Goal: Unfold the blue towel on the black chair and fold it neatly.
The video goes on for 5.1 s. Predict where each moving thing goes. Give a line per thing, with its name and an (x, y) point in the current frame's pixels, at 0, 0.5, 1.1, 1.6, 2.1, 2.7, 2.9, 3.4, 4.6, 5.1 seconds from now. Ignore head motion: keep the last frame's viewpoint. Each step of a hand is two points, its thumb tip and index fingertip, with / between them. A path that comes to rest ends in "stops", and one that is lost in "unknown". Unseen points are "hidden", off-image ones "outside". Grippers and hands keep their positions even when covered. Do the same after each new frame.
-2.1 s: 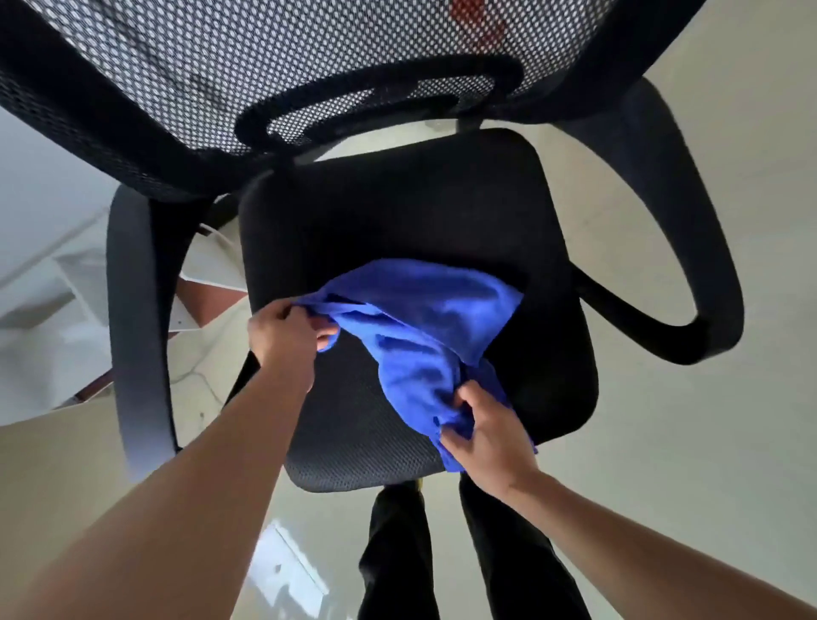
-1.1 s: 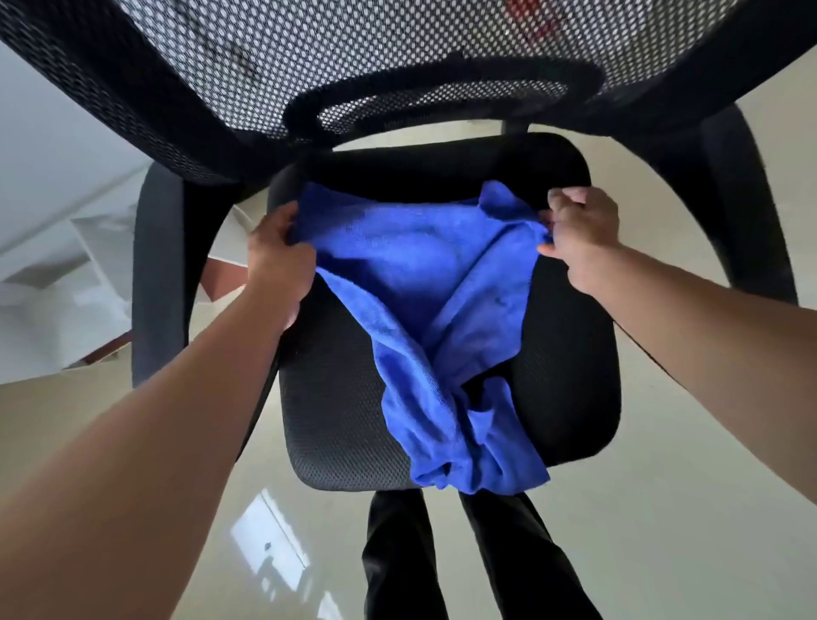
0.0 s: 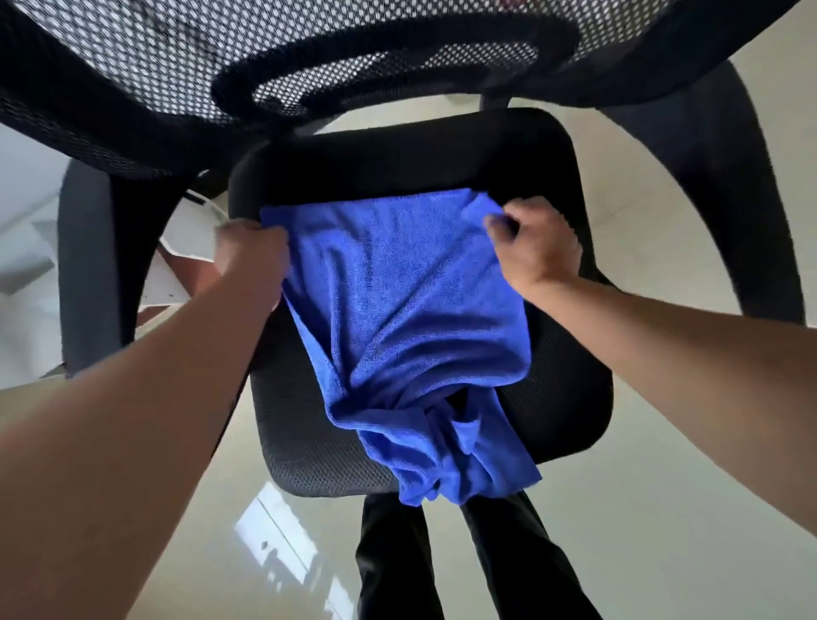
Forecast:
blue towel: (408, 332) (410, 311) (424, 329) (440, 321) (429, 327) (424, 314) (424, 317) (423, 329) (416, 368) (417, 350)
left hand: (283, 232)/(274, 236) (297, 242)/(288, 262) (353, 450)/(343, 442) (359, 370)/(353, 337) (390, 430)/(394, 418) (486, 394)/(473, 413) (484, 413)/(474, 411) (372, 508)/(370, 494) (330, 450)/(301, 420) (309, 439)/(312, 442)
right hand: (491, 218)/(503, 230) (531, 216)/(545, 233) (528, 459)/(550, 472) (532, 367)/(532, 346) (544, 410)/(547, 405) (521, 446)/(530, 402) (570, 435)/(577, 430) (533, 445)/(521, 437) (501, 443)/(508, 429) (535, 424)/(536, 423)

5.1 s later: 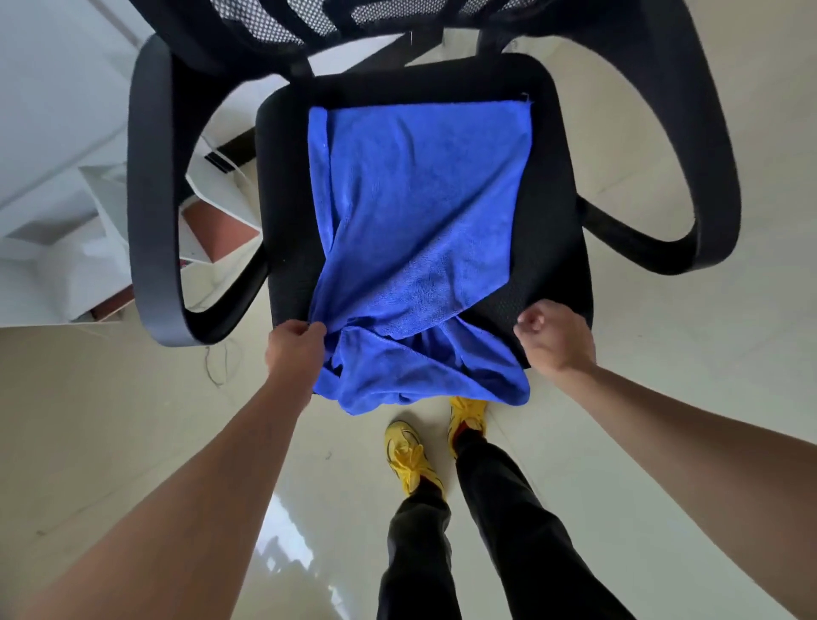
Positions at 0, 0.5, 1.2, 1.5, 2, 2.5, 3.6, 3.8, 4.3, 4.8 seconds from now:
blue towel: (415, 256) (416, 253) (426, 254) (425, 250) (419, 256) (414, 247) (421, 252) (421, 269) (424, 441) (457, 566)
left hand: (318, 330)/(321, 334) (316, 289)/(311, 301) (346, 315)/(329, 315) (341, 368)/(340, 361) (282, 297)/(275, 281) (346, 367)/(328, 363) (347, 383)/(352, 394) (327, 418)/(340, 427) outside outside
right hand: (519, 323)/(521, 324) (559, 317)/(560, 326) (556, 359)/(564, 361) (511, 322)/(530, 320) (581, 263)/(584, 270) (503, 333)/(534, 341) (533, 326)/(543, 331) (542, 343)/(553, 350) (598, 573)/(602, 589) outside

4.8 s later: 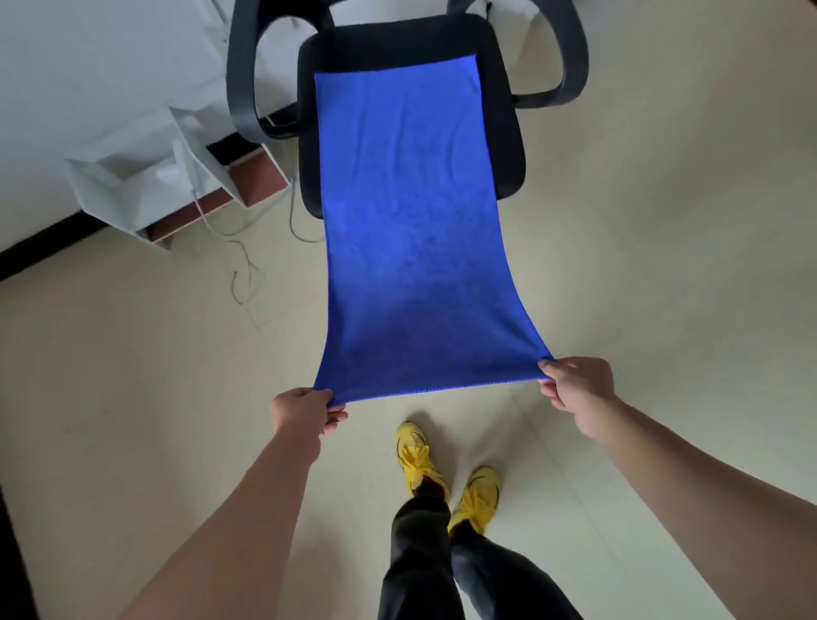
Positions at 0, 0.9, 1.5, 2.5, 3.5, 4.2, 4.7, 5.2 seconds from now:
blue towel: (415, 243) (401, 159) (400, 124) (403, 146) (403, 141) (406, 139) (397, 165) (402, 200)
left hand: (326, 401)/(329, 400) (308, 239)/(314, 233) (303, 101)/(306, 96) (323, 84)/(323, 88) (321, 77)/(321, 93) (314, 95)/(312, 113) (269, 161)/(274, 171) (259, 138)/(257, 153)
right hand: (542, 364)/(545, 373) (518, 205)/(518, 203) (503, 90)/(499, 86) (469, 64)/(472, 63) (469, 70)/(468, 67) (486, 83)/(488, 85) (515, 135)/(517, 136) (526, 108)/(528, 116)

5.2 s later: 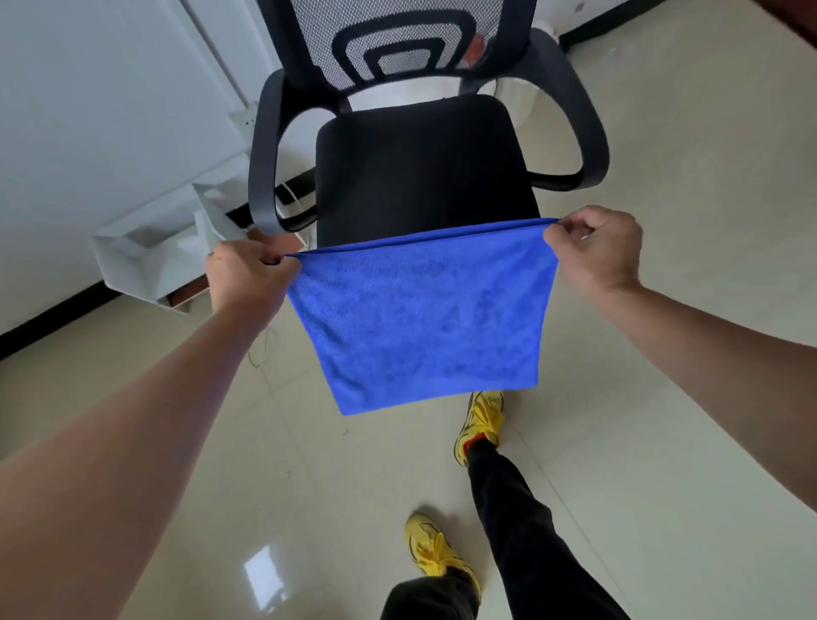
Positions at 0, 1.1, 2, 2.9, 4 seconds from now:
blue towel: (425, 313) (426, 208) (425, 218) (430, 215) (417, 194)
left hand: (281, 265)/(278, 275) (318, 142)/(329, 136) (369, 268)/(367, 270) (352, 290)/(349, 297) (367, 163)/(372, 161)
right hand: (552, 228)/(554, 233) (505, 119)/(505, 116) (494, 239)/(491, 238) (535, 252)/(537, 257) (441, 149)/(437, 151)

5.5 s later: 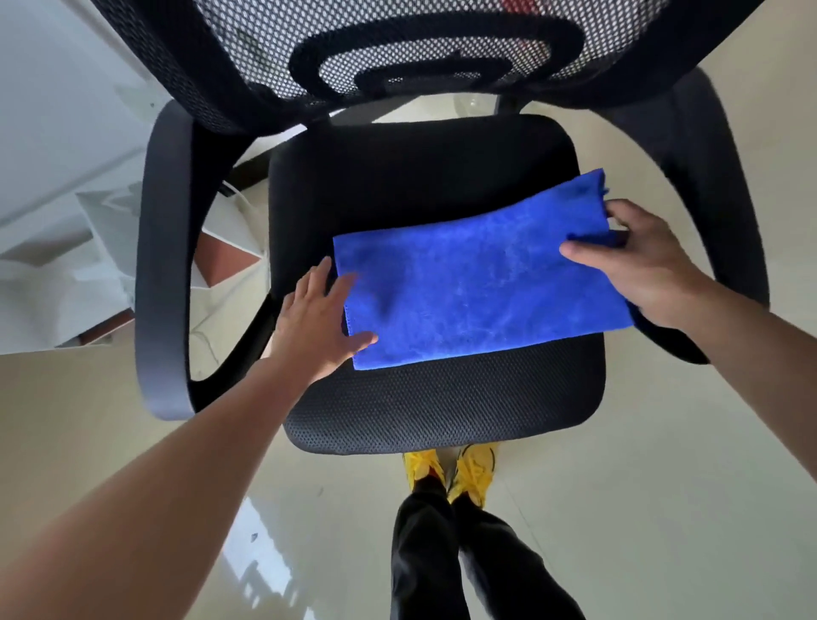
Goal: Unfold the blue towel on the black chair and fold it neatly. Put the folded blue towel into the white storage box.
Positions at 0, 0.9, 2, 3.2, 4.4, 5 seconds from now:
blue towel: (479, 279) (405, 299) (453, 293) (446, 310) (439, 324) (637, 482)
left hand: (371, 334)/(349, 269) (378, 326)/(368, 268) (413, 341)/(389, 284) (436, 268)/(414, 261) (405, 315)/(447, 256) (579, 481)/(605, 437)
right hand: (560, 245)/(574, 225) (412, 243)/(408, 238) (492, 309)/(507, 305) (502, 381)/(481, 344) (465, 357)/(487, 307) (702, 552)/(711, 497)

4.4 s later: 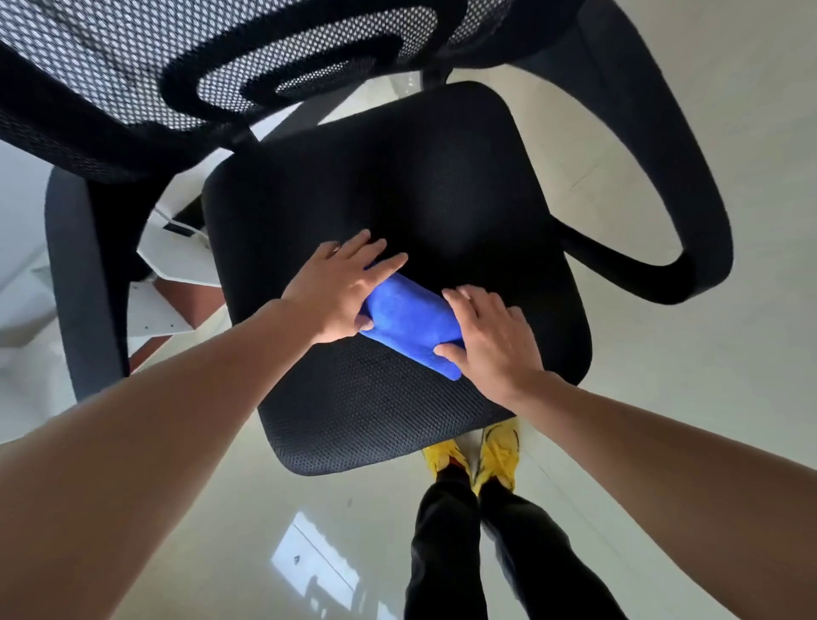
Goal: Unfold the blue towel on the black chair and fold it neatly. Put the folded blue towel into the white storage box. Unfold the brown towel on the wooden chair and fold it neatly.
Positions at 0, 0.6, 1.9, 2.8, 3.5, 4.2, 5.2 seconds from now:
blue towel: (408, 320) (636, 447) hidden hidden outside outside outside
left hand: (371, 319)/(399, 250) (564, 456)/(583, 405) unknown
right hand: (440, 348)/(451, 292) (706, 501)/(705, 442) unknown

